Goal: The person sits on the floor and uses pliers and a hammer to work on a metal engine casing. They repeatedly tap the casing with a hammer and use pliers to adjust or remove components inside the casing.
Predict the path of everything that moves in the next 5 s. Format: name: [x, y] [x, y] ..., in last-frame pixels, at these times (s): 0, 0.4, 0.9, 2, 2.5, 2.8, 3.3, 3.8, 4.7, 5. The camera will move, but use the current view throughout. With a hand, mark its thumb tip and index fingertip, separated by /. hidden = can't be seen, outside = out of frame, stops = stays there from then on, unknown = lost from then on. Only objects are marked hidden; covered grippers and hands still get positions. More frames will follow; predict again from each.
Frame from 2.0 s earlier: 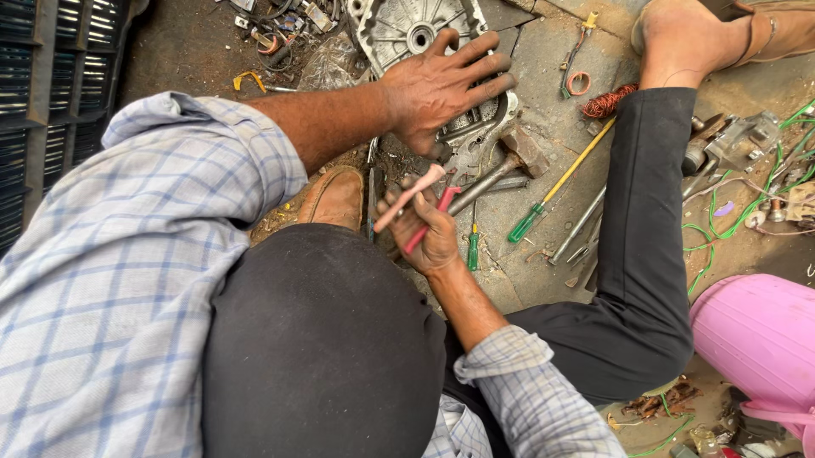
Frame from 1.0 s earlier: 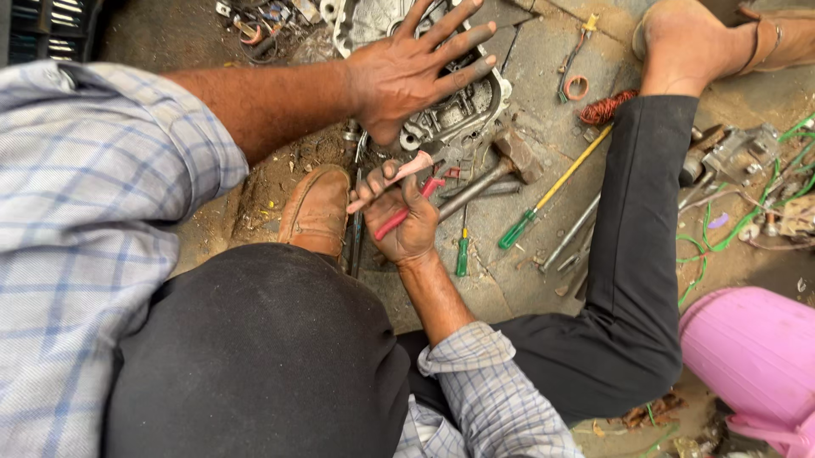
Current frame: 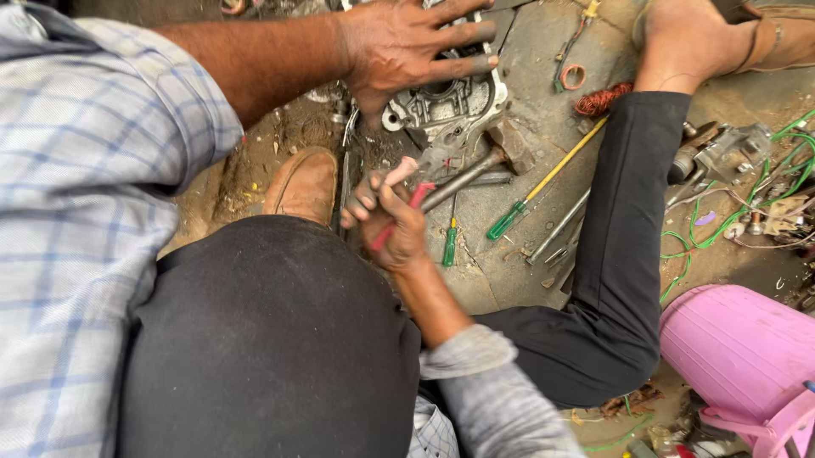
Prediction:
silver metal engine casing: [429, 66] [426, 62] [449, 25] [449, 48] [422, 115] [435, 120] [421, 95] [422, 101] [419, 92] [417, 96]
pliers with red and pink handles: [418, 182] [446, 201] [516, 231] [493, 208] [489, 205] [488, 224] [488, 223] [488, 228] [484, 231] [484, 234]
left hand: [365, 126]/[504, 63] [376, 145]/[496, 60] [420, 142]/[454, 74] [425, 91]/[408, 105] [371, 124]/[367, 111] [382, 166]/[370, 113] [387, 179]/[379, 96] [385, 188]/[383, 91] [361, 154]/[371, 109] [358, 154]/[373, 113]
right hand: [386, 191]/[378, 191] [439, 211]/[406, 198] [500, 241]/[483, 215] [483, 219]/[481, 202] [478, 216]/[471, 207] [476, 221]/[469, 208] [476, 217]/[474, 213] [475, 215]/[472, 214] [485, 221]/[486, 223] [484, 217]/[482, 213]

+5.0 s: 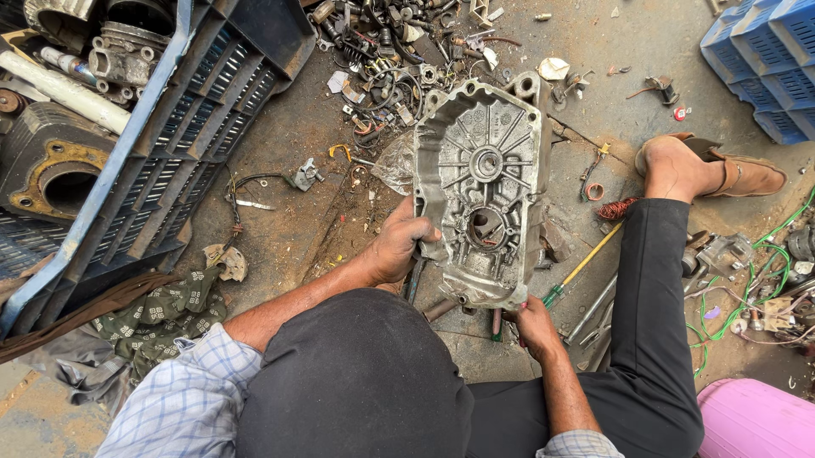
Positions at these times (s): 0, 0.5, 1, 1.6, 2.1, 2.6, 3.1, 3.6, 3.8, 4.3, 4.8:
silver metal engine casing: [480, 195] [487, 194] [475, 185] [484, 204] [482, 237] [468, 196] [441, 158] [448, 153] [451, 152] [473, 150] [500, 157]
pliers with red and pink handles: [509, 314] [513, 310] [516, 299] [518, 294] [517, 293] [516, 293] [518, 292] [516, 293] [516, 291] [514, 289] [505, 283]
left hand: [431, 232]/[441, 203] [434, 225]/[441, 196] [457, 213]/[454, 196] [465, 228]/[469, 219] [455, 237]/[466, 248] [425, 190]/[447, 201] [368, 131]/[399, 130] [425, 131]/[407, 115] [430, 127]/[408, 111] [454, 105]/[451, 98] [499, 109]/[481, 87]

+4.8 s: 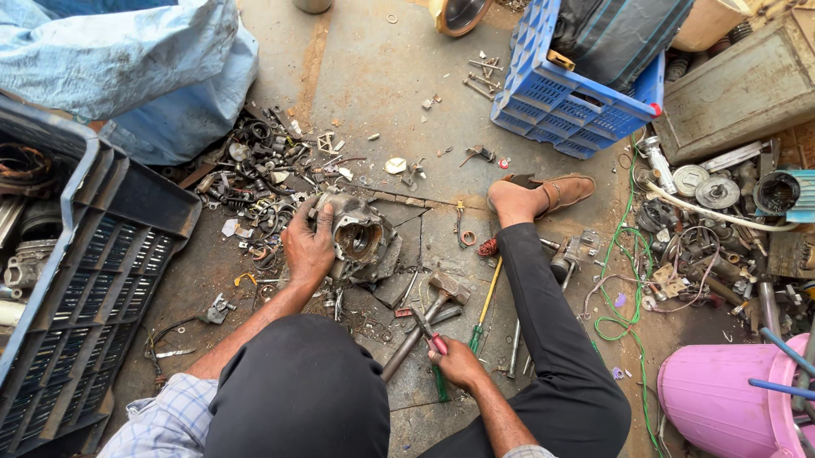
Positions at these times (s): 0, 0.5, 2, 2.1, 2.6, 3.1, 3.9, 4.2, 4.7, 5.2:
silver metal engine casing: [353, 237] [358, 242] [355, 234] [354, 235] [349, 238] [344, 234] [333, 265] [336, 271] [321, 278] [324, 249]
pliers with red and pink handles: [432, 337] [424, 334] [437, 312] [438, 313] [443, 303] [498, 135] [471, 48] [467, 45] [472, 55] [474, 154]
left hand: [330, 206]/[317, 198] [338, 213]/[328, 201] [328, 221]/[318, 208] [327, 222]/[317, 209] [321, 219]/[311, 207] [318, 219]/[309, 208] [289, 254]/[285, 241] [289, 256]/[287, 245] [277, 252]/[272, 239] [281, 249]/[277, 230]
right hand: [429, 353]/[432, 347] [421, 352]/[429, 341] [433, 338]/[442, 323] [431, 340]/[441, 325] [434, 318]/[434, 314] [476, 145]/[477, 138] [471, 69]/[481, 40] [461, 66]/[477, 45] [462, 78]/[483, 45] [486, 177]/[476, 172]

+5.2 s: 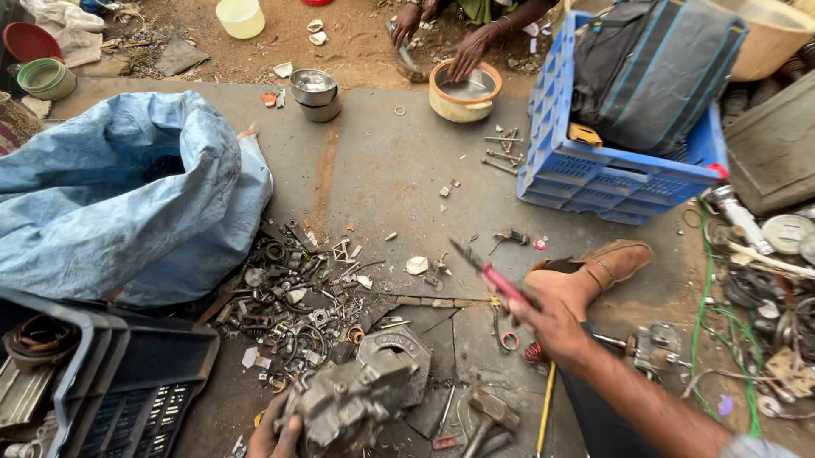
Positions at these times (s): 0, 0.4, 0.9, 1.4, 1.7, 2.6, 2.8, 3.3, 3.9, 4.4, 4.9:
silver metal engine casing: [346, 401] [341, 394] [349, 410] [356, 406] [353, 412] [354, 414] [351, 412] [350, 407] [353, 410] [362, 416] [361, 424]
pliers with red and pink handles: [494, 277] [467, 447] [497, 434] [489, 444] [550, 322] [518, 328] [528, 263] [565, 301] [758, 395] outside outside
left hand: [298, 413]/[294, 386] [301, 384]/[298, 366] [305, 385]/[296, 374] [303, 386]/[293, 375] [303, 389]/[296, 378] [300, 395]/[295, 384] [300, 395]/[292, 385] [298, 393]/[293, 378] [301, 387]/[303, 378] [318, 391]/[314, 382] [318, 394]/[320, 395]
right hand: [512, 306]/[501, 294] outside/[469, 448] outside outside [547, 349]/[521, 337] [517, 334]/[500, 332] [543, 292]/[506, 298] [567, 334]/[525, 329] [732, 445]/[671, 400] outside outside

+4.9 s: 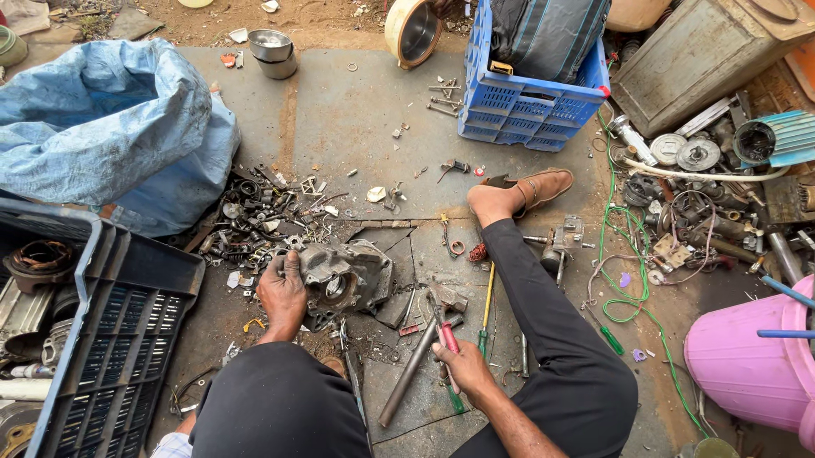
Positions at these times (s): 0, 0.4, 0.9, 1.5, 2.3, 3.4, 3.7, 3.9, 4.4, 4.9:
silver metal engine casing: [332, 279] [330, 278] [331, 277] [329, 275] [328, 276] [313, 286] [310, 287] [311, 286] [334, 277] [337, 280]
pliers with red and pink handles: [444, 331] [430, 332] [429, 333] [430, 335] [431, 334] [421, 347] [418, 348] [410, 351] [391, 335] [388, 325]
left hand: [295, 251]/[298, 262] [293, 252]/[298, 263] [289, 253]/[292, 262] [286, 254]/[292, 267] [283, 254]/[289, 268] [257, 264]/[268, 275] [251, 266]/[263, 274] [255, 265]/[266, 275] [312, 258]/[310, 268] [321, 259]/[318, 272]
right hand: [435, 346]/[439, 358] [423, 349]/[426, 360] [420, 350]/[426, 360] [420, 351]/[427, 360] [421, 350]/[425, 357] [415, 362]/[420, 360] [414, 366]/[423, 372] [405, 366]/[406, 368] [379, 350]/[389, 360] [373, 343]/[386, 341]

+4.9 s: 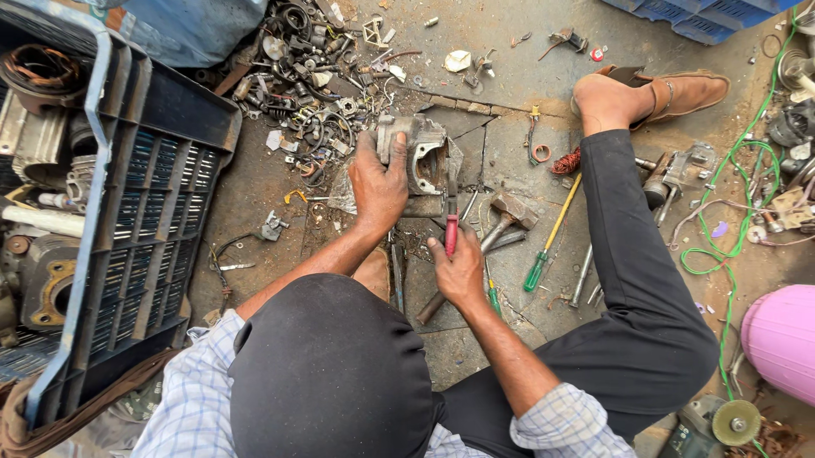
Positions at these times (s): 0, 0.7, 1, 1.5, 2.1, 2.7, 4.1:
silver metal engine casing: [414, 165] [414, 162] [411, 161] [415, 159] [426, 162] [434, 136] [432, 142]
pliers with red and pink handles: [452, 224] [445, 225] [446, 227] [444, 225] [456, 226] [465, 190] [454, 201]
left hand: [401, 135]/[391, 149] [395, 131]/[387, 136] [392, 130]/[386, 134] [394, 128]/[389, 133] [473, 201]/[451, 114] [449, 154]/[450, 65] [436, 164]/[433, 77]
right hand: [432, 240]/[445, 239] [424, 244]/[443, 226] [426, 247]/[445, 224] [429, 252]/[442, 235] [437, 246]/[450, 243] [449, 226]/[461, 232] [438, 230]/[447, 222]

